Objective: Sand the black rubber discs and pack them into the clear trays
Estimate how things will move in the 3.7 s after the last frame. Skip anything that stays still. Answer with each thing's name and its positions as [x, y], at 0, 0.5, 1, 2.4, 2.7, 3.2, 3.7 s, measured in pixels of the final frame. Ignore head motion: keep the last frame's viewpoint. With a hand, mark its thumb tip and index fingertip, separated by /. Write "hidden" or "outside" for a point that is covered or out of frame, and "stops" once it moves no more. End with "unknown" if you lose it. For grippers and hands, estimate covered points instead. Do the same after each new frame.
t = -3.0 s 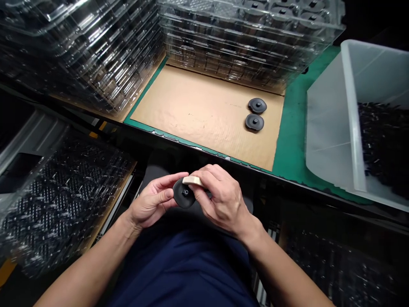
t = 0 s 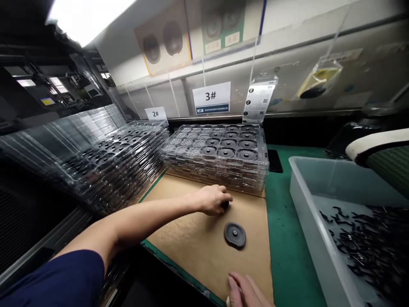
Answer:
black rubber disc: [225, 203] outside outside outside outside outside outside
left hand: [224, 213]/[232, 208] outside/[167, 306] outside outside outside outside outside

